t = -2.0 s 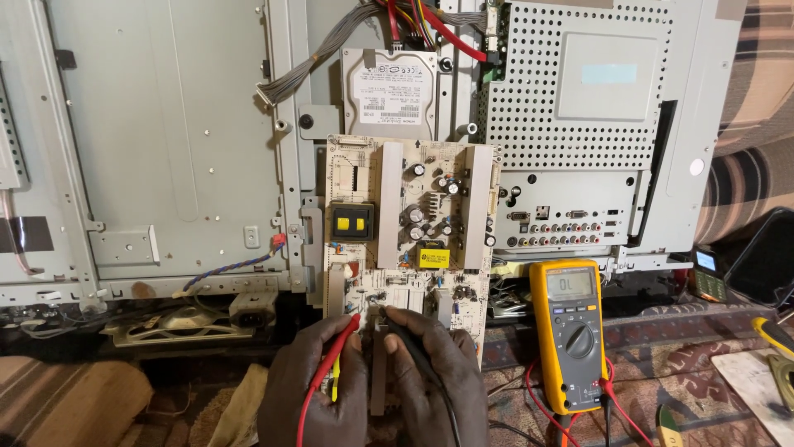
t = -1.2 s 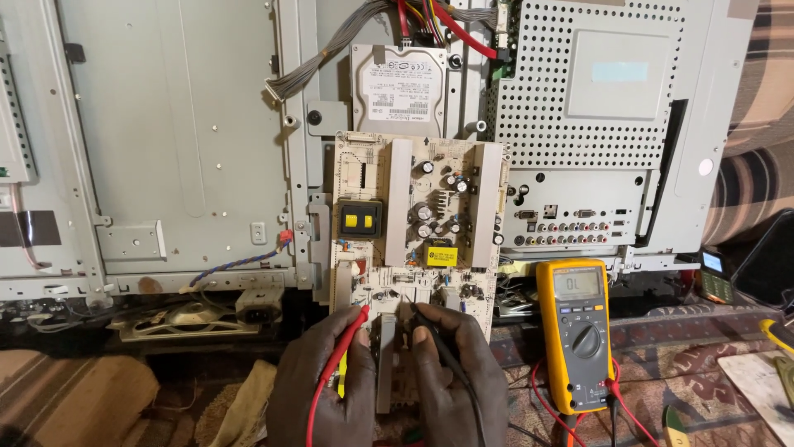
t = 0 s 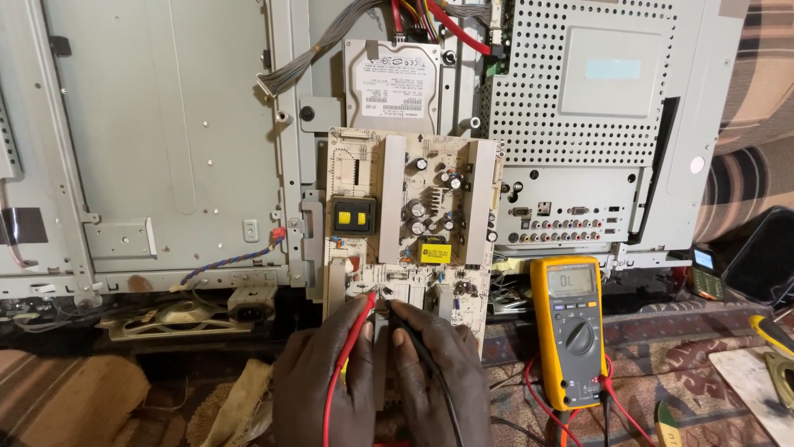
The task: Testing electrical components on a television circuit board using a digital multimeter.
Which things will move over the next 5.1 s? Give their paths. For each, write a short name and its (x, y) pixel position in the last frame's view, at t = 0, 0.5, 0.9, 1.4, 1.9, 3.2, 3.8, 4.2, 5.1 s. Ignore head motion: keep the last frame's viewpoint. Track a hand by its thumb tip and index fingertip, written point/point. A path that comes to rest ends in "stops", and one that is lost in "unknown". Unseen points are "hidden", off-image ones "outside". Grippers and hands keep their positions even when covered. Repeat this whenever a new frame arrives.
red multimeter probe: (356, 328) (365, 328) (368, 329) (359, 327) (360, 327) (358, 325) (353, 323) (352, 324) (336, 330)
black multimeter probe: (411, 334) (411, 336) (412, 338) (411, 338) (411, 337) (411, 338) (410, 337) (410, 337) (427, 333)
left hand: (370, 331)/(368, 295) (382, 332)/(374, 297) (389, 336)/(376, 298) (366, 324)/(370, 296) (370, 324)/(371, 296) (373, 325)/(371, 297) (365, 327)/(364, 299) (366, 329)/(364, 299) (350, 327)/(348, 307)
right hand: (397, 337)/(397, 304) (397, 337)/(396, 303) (397, 338)/(395, 303) (398, 339)/(396, 304) (398, 337)/(396, 304) (398, 337)/(394, 304) (395, 336)/(394, 303) (395, 337)/(394, 304) (417, 328)/(410, 306)

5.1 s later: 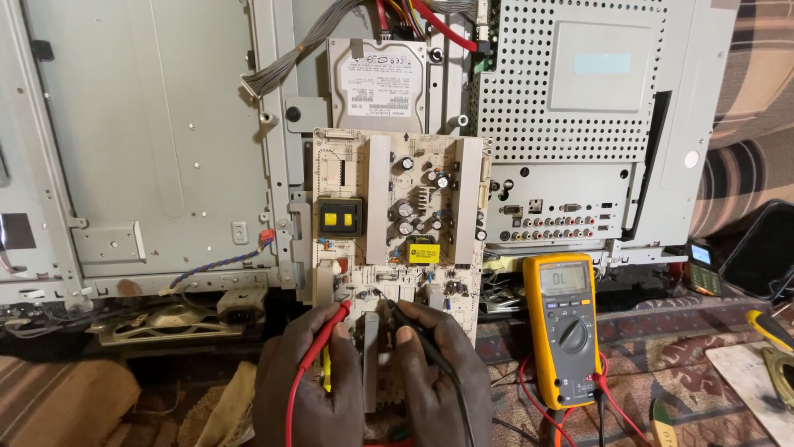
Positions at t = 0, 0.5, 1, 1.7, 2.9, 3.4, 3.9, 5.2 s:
red multimeter probe: (325, 333) (325, 334) (325, 335) (325, 335) (327, 333) (359, 322) stops
black multimeter probe: (417, 334) (419, 333) (414, 338) (418, 336) (414, 337) (428, 322) (425, 324) (477, 315)
left hand: (339, 330)/(337, 309) (344, 329)/(341, 305) (343, 331)/(340, 307) (345, 330)/(342, 307) (345, 330)/(343, 308) (369, 333)/(362, 289) stops
right hand: (406, 330)/(400, 307) (406, 330)/(402, 307) (400, 335)/(395, 310) (402, 332)/(398, 310) (402, 333)/(393, 312) (417, 325)/(419, 293) (410, 328)/(412, 292) (481, 318)/(462, 302)

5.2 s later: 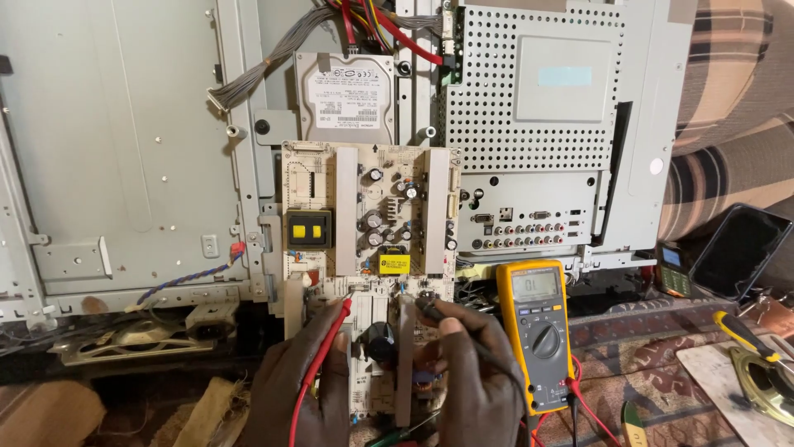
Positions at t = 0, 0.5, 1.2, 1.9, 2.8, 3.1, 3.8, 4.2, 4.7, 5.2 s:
red multimeter probe: (331, 333) (362, 361) (356, 371) (341, 348) (390, 383) (391, 388) (385, 387) (394, 383) (394, 382) (373, 373)
black multimeter probe: (449, 324) (504, 349) (503, 381) (493, 379) (494, 384) (492, 380) (491, 385) (493, 374) (500, 339) (485, 331)
left hand: (348, 344)/(339, 299) (380, 364)/(379, 332) (376, 376)/(379, 343) (359, 353)/(350, 317) (411, 391)/(415, 362) (413, 394)/(419, 378) (407, 395)/(411, 368) (416, 381)/(419, 357) (418, 377)/(416, 347) (393, 362)/(391, 343)
right hand: (452, 327)/(435, 311) (491, 341)/(472, 335) (501, 364)/(476, 368) (490, 358)/(465, 362) (491, 377)/(467, 379) (491, 379)/(467, 380) (484, 376)/(459, 379) (485, 363)/(469, 366) (517, 328)/(481, 325) (499, 324)/(470, 318)

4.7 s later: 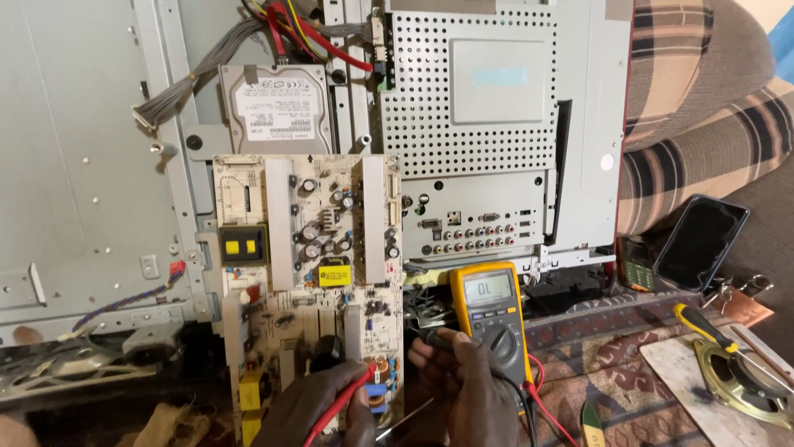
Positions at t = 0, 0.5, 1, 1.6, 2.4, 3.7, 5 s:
red multimeter probe: (345, 396) (328, 388) (274, 414) (237, 378) (206, 377) (200, 394) (211, 398)
black multimeter probe: (452, 345) (441, 338) (436, 340) (437, 339) (439, 343) (437, 346) (434, 351)
cream power supply circuit board: (311, 291) (311, 291) (311, 291) (311, 291) (315, 290) (326, 289) (325, 304)
left hand: (370, 389)/(369, 359) (349, 375)/(348, 356) (295, 385)/(301, 379) (230, 360)/(252, 368) (263, 353)/(238, 330) (259, 357)/(259, 343) (255, 347)/(255, 374)
right hand: (466, 334)/(434, 332) (453, 330)/(427, 325) (458, 331)/(432, 330) (454, 331)/(434, 328) (418, 334)/(422, 317) (411, 346)/(420, 321) (409, 350)/(409, 327)

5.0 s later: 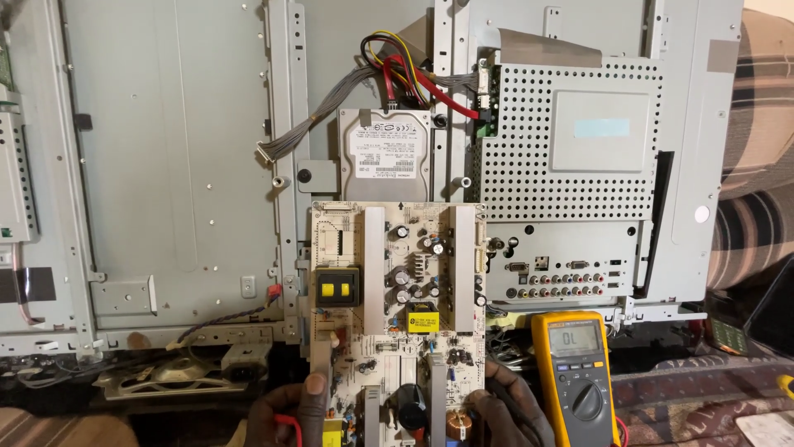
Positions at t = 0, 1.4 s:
red multimeter probe: (278, 418) (242, 417)
black multimeter probe: (505, 396) (470, 395)
left hand: (322, 371)/(317, 398) (331, 387)/(322, 380)
right hand: (478, 393)/(476, 368) (454, 399)/(459, 366)

